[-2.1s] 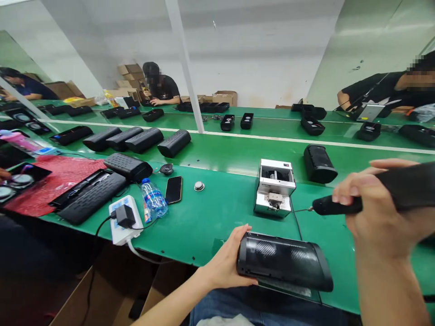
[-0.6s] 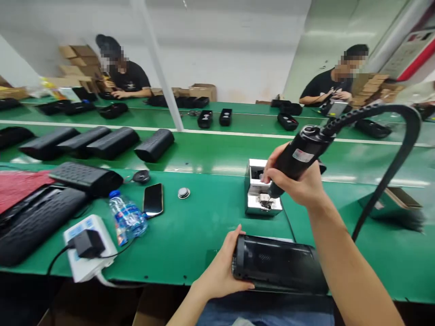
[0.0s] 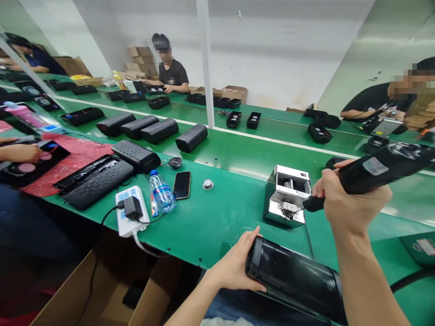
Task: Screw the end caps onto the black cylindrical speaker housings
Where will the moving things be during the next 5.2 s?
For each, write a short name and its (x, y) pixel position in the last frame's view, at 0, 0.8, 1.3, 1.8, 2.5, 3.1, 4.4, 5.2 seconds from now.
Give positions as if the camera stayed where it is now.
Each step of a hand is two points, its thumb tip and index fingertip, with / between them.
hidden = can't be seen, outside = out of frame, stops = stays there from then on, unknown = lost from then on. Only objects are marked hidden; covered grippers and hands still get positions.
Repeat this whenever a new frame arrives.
black electric screwdriver: (364, 175) (352, 205) (292, 202) (293, 202) (386, 181) (371, 189) (327, 216) (389, 190)
black cylindrical speaker housing: (296, 278) (296, 278) (264, 248) (276, 259) (297, 277) (297, 279) (280, 257) (296, 278)
left hand: (266, 302)/(258, 226) (266, 308)/(257, 227) (269, 306)/(265, 237) unknown
right hand: (322, 168)/(333, 170) (319, 189)/(342, 185) (258, 204)/(269, 197) (261, 202)/(269, 204) (338, 168)/(349, 177) (327, 178)/(343, 181) (290, 208)/(300, 212) (341, 176)/(351, 183)

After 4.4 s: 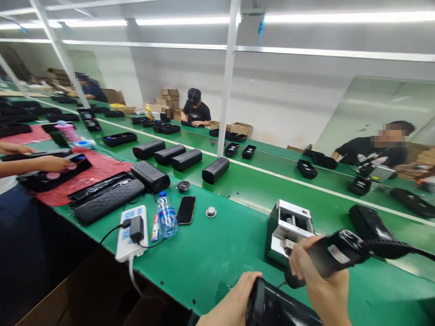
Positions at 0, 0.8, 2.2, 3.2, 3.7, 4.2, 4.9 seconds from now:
black electric screwdriver: (329, 256) (377, 235) (371, 232) hidden hidden (420, 265) (336, 210)
black cylindrical speaker housing: (285, 312) outside outside hidden hidden outside outside
right hand: (295, 244)/(304, 250) (337, 218)/(346, 226) (331, 222)/(341, 225) unknown

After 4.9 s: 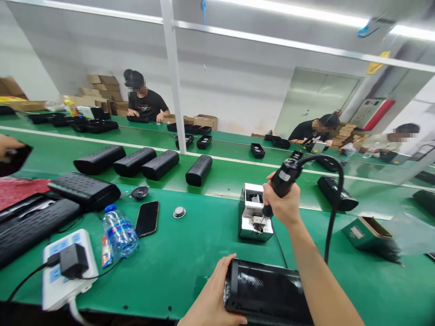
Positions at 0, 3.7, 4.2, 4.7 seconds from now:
black electric screwdriver: (283, 181) (347, 236) (349, 239) (360, 236)
right hand: (264, 184)/(270, 179) (318, 229)/(320, 238) (319, 230)/(323, 235) (334, 205)/(350, 205)

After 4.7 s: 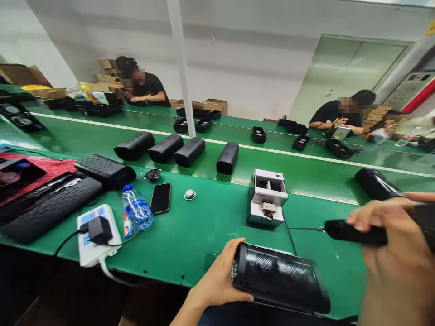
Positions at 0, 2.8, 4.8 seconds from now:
black cylindrical speaker housing: (281, 276) (282, 278) (254, 263)
left hand: (250, 304)/(244, 239) (255, 306)/(245, 237) (258, 309)/(248, 235)

